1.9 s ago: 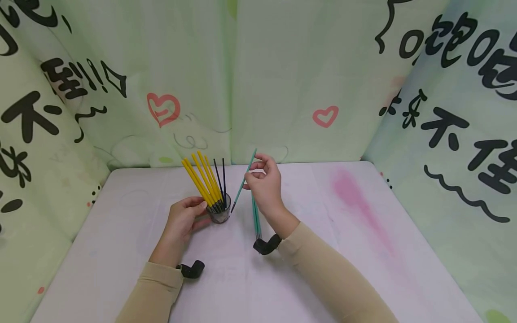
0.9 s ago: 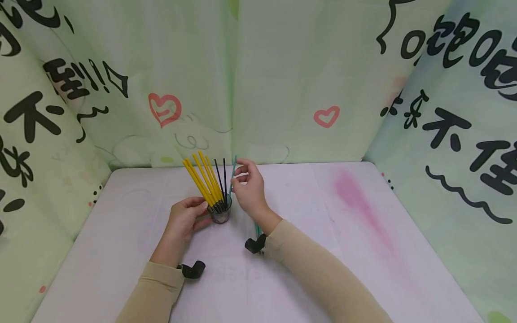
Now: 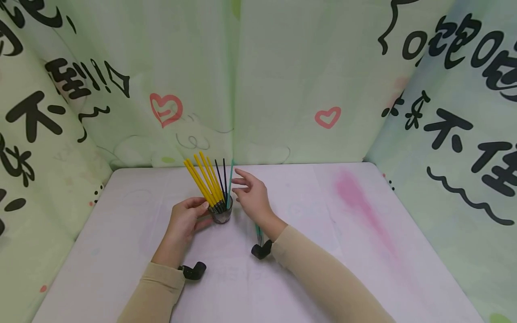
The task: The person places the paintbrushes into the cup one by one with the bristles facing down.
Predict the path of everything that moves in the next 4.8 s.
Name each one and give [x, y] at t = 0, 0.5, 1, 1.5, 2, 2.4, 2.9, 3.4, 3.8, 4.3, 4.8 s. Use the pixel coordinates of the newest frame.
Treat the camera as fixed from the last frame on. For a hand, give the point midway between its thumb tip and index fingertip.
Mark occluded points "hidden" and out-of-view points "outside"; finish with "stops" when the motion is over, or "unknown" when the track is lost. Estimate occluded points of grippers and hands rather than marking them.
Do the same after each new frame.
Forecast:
teal paintbrush: [261, 231] [261, 231] [261, 231] [261, 231] [261, 231] [259, 222] [261, 223] [262, 219] [260, 209] [252, 191] [250, 176]
right hand: [242, 178] [253, 182] [262, 187] [266, 197] [267, 203] [267, 204] [265, 205] [267, 200] [269, 190] [265, 174] [265, 163]

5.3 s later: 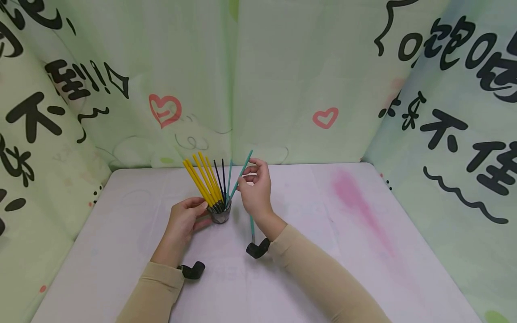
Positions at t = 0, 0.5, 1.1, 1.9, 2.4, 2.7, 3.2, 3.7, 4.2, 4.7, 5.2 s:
teal paintbrush: [252, 223] [252, 223] [252, 223] [252, 223] [252, 223] [252, 223] [252, 223] [255, 221] [254, 211] [250, 191] [245, 177]
right hand: [251, 168] [244, 173] [242, 178] [254, 184] [259, 189] [259, 193] [257, 200] [259, 201] [260, 190] [261, 171] [259, 161]

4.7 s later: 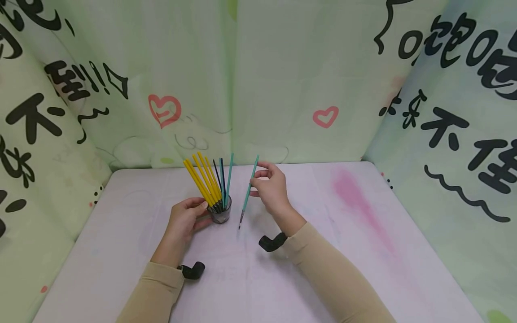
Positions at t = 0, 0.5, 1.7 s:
teal paintbrush: [249, 191] [244, 177] [233, 187]
right hand: [261, 171] [259, 161] [244, 178]

